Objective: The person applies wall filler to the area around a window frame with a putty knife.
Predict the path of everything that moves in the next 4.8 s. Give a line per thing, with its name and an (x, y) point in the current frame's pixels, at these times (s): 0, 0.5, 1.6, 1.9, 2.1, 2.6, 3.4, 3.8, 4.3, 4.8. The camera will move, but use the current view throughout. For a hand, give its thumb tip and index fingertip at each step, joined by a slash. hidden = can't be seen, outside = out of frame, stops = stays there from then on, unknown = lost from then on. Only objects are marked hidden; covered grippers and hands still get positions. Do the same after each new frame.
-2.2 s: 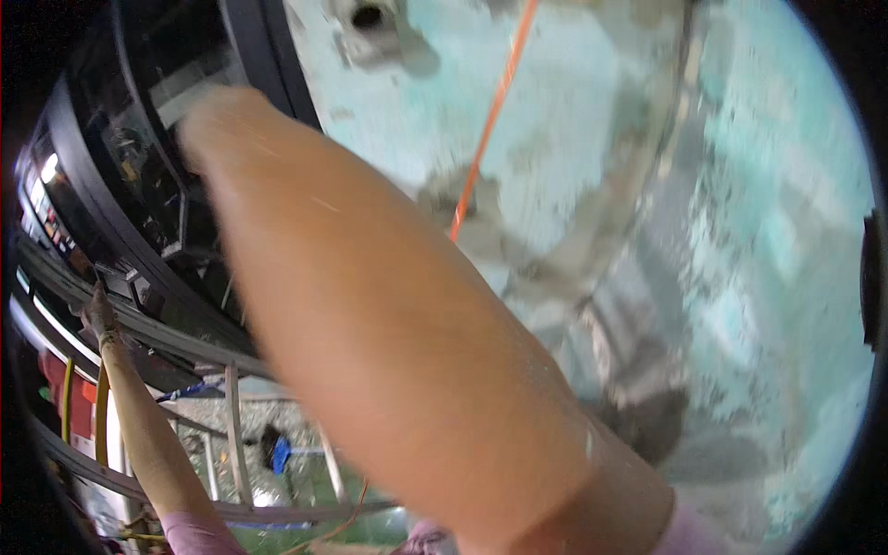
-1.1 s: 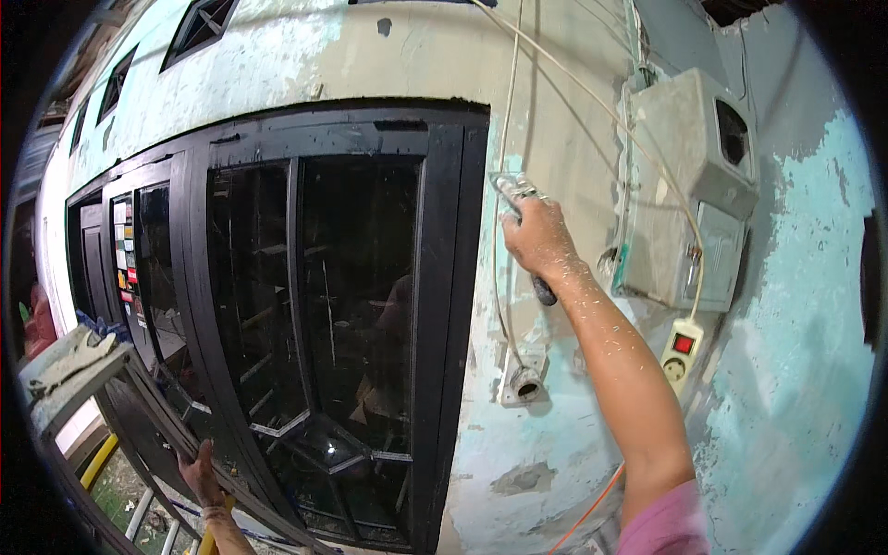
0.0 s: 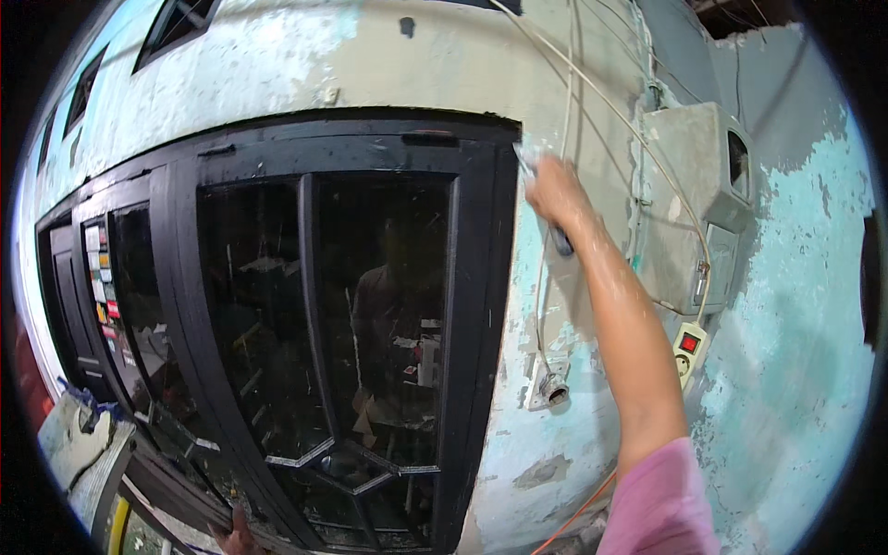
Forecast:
putty knife with dark handle: (542, 194) (546, 220) (553, 192) (560, 170) (557, 171) (562, 163) (558, 236) (552, 248) (568, 247) (567, 235)
left hand: (249, 520)/(232, 508) (319, 485)/(276, 461) (439, 149)/(430, 117) (442, 151)/(434, 117) (437, 153)/(430, 118) (435, 141)/(428, 119) (436, 132)/(430, 122) (434, 132)/(428, 124) (438, 132)/(436, 127) (431, 126)/(427, 118)
right hand: (537, 191)/(535, 177) (534, 214)/(540, 210) (544, 189)/(544, 175) (544, 168)/(543, 151) (544, 167)/(542, 147) (543, 154)/(547, 143) (549, 225)/(541, 192) (544, 246)/(544, 218) (558, 236)/(556, 208) (554, 225)/(551, 198)

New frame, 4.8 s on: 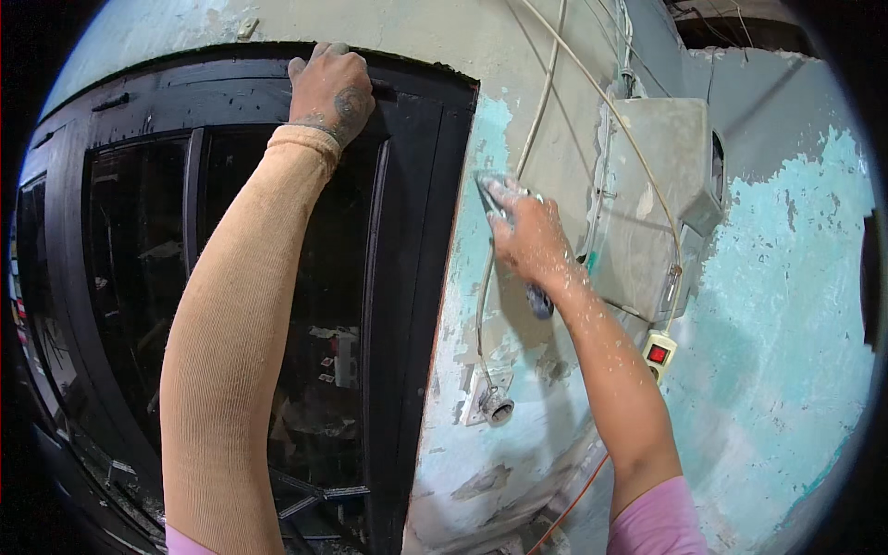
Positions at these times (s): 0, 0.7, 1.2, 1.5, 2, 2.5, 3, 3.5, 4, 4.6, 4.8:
putty knife with dark handle: (511, 229) (502, 238) (532, 107) (500, 227) (466, 319) (497, 241) (499, 217) (508, 203) (503, 296) (521, 258) (521, 302)
left hand: (357, 88)/(354, 79) (355, 95)/(347, 84) (360, 90)/(348, 80) (357, 94)/(348, 78) (357, 94)/(346, 79) (359, 91)/(349, 77) (352, 90)/(342, 81) (349, 96)/(342, 75) (351, 108)/(342, 79) (351, 94)/(342, 77) (356, 95)/(346, 82)
right hand: (496, 217)/(493, 185) (496, 230)/(488, 208) (521, 102)/(520, 89) (493, 220)/(482, 189) (453, 313)/(459, 289) (484, 225)/(491, 196) (483, 203)/(488, 175) (486, 197)/(486, 186) (496, 286)/(494, 263) (510, 244)/(503, 229) (510, 295)/(507, 289)

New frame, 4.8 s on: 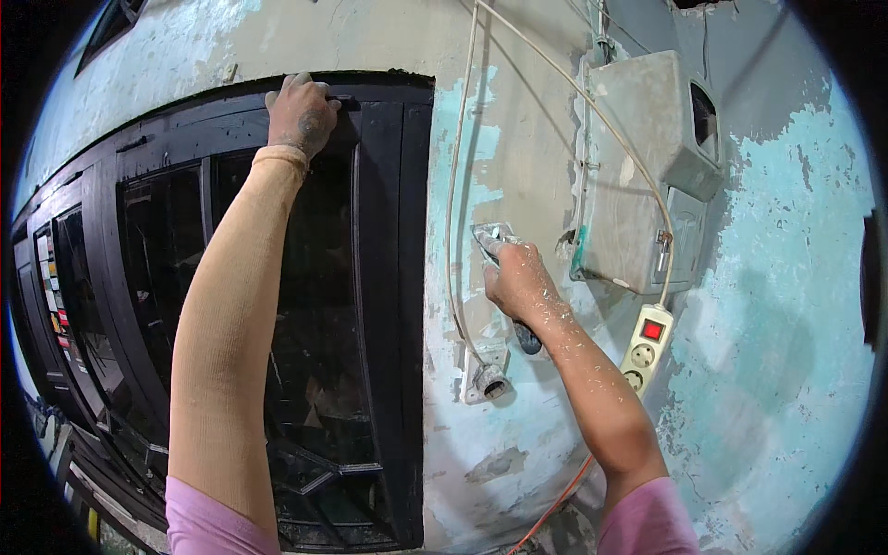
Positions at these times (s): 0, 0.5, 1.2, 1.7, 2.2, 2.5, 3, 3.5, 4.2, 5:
putty knife with dark handle: (506, 275) (508, 205) (521, 299) (482, 476) (492, 458) (527, 384) (536, 284) (544, 200) (535, 236) (522, 293)
left hand: (332, 103)/(324, 93) (327, 93)/(320, 81) (325, 115)/(322, 83) (318, 125)/(317, 81) (325, 133)/(319, 82) (327, 137)/(321, 82) (327, 135)/(321, 81) (331, 131)/(319, 82) stops
right hand: (494, 268)/(494, 263) (497, 201)/(488, 172) (501, 299)/(494, 256) (449, 469)/(465, 413) (493, 468)/(481, 402) (521, 393)/(524, 332) (525, 282)/(531, 278) (516, 221)/(532, 212) (507, 246)/(521, 238) (505, 299)/(512, 290)

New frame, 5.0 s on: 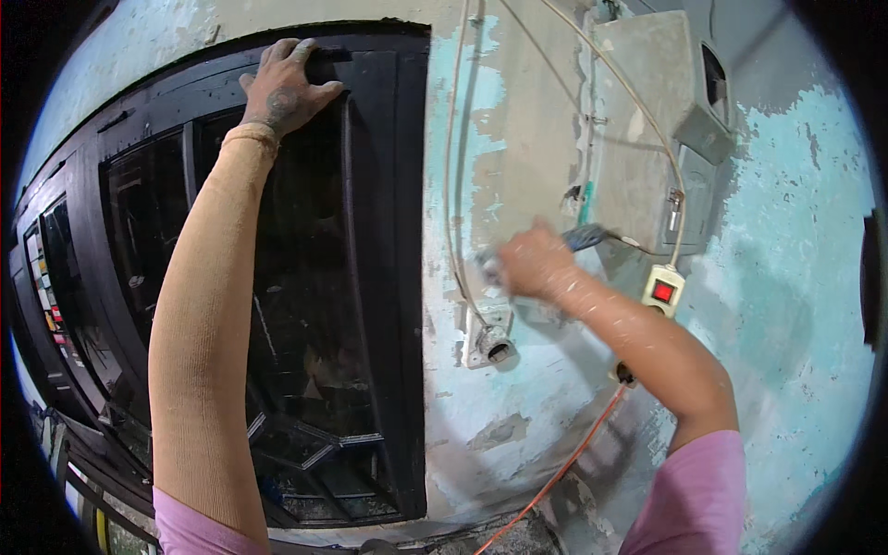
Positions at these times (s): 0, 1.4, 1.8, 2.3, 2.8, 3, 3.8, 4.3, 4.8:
putty knife with dark handle: (530, 254) (530, 248) (539, 247) (547, 221) (538, 279) (558, 240) (531, 279) (556, 224) (519, 256)
right hand: (513, 260)/(519, 251) (502, 259)/(511, 259) (509, 272)/(513, 268) (528, 238)/(529, 242) (520, 279)/(523, 272) (519, 259)/(529, 252) (517, 289)/(520, 284) (516, 254)/(525, 247) (496, 273)/(499, 268)

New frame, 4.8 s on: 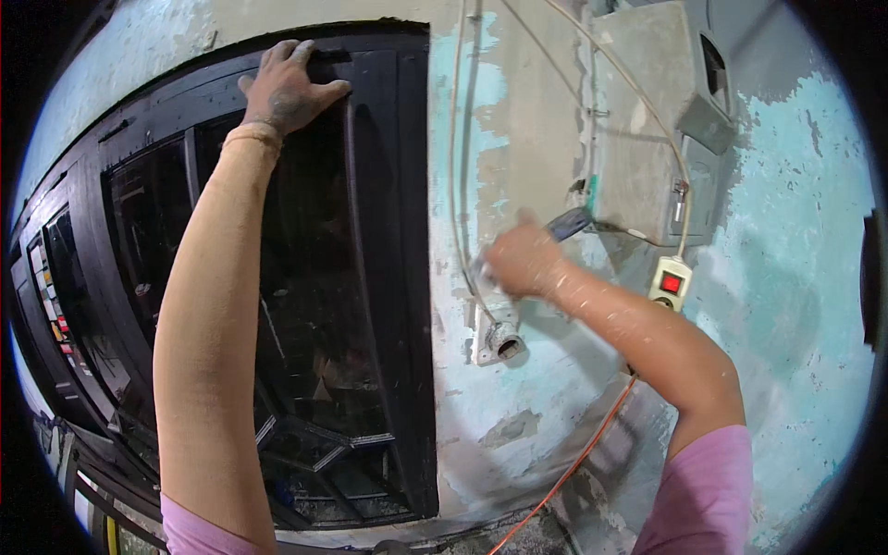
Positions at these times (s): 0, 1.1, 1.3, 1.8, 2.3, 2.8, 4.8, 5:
putty knife with dark handle: (524, 250) (526, 258) (533, 258) (536, 239) (536, 246) (513, 263) (538, 183) (527, 217)
right hand: (501, 267)/(505, 262) (500, 275)/(505, 272) (501, 278)/(505, 279) (514, 262)/(516, 261) (515, 271)/(517, 268) (495, 283)/(499, 283) (508, 201)/(520, 194) (501, 224)/(507, 217)

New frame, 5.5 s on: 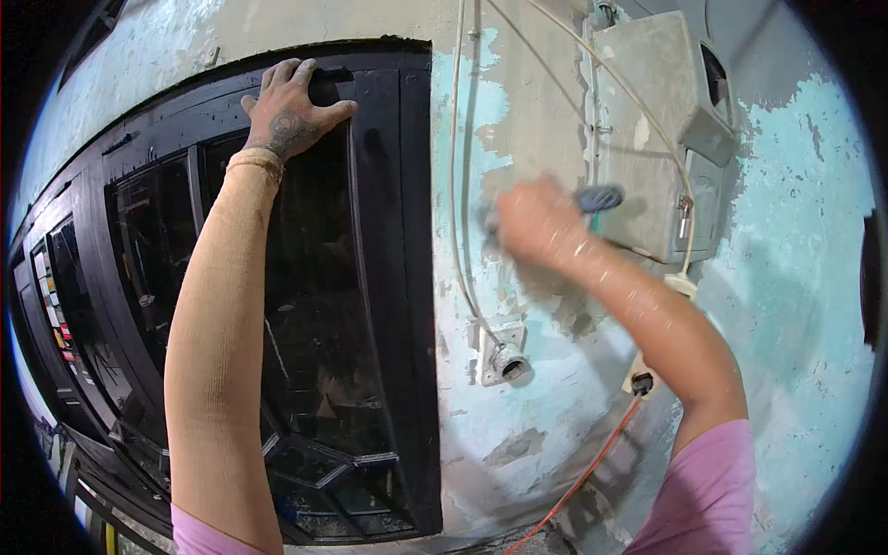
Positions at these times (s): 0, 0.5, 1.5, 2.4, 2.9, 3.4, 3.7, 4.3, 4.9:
putty knife with dark handle: (544, 211) (525, 292) (481, 320) (477, 305) (472, 307) (466, 308) (468, 305) (491, 253) (474, 296)
left hand: (343, 111)/(306, 62) (342, 116)/(304, 66) (496, 381)/(465, 340) (477, 348)/(468, 307) (458, 362)/(471, 303) (456, 359)/(473, 303) (465, 363)/(473, 304) (496, 317)/(492, 255) (489, 352)/(480, 295)
right hand: (505, 246)/(511, 244) (501, 301)/(510, 290) (494, 310)/(508, 292) (498, 273)/(527, 209) (524, 176)/(539, 134) (513, 183)/(532, 138) (515, 182)/(532, 139) (524, 172)/(534, 136) (532, 168)/(539, 137)

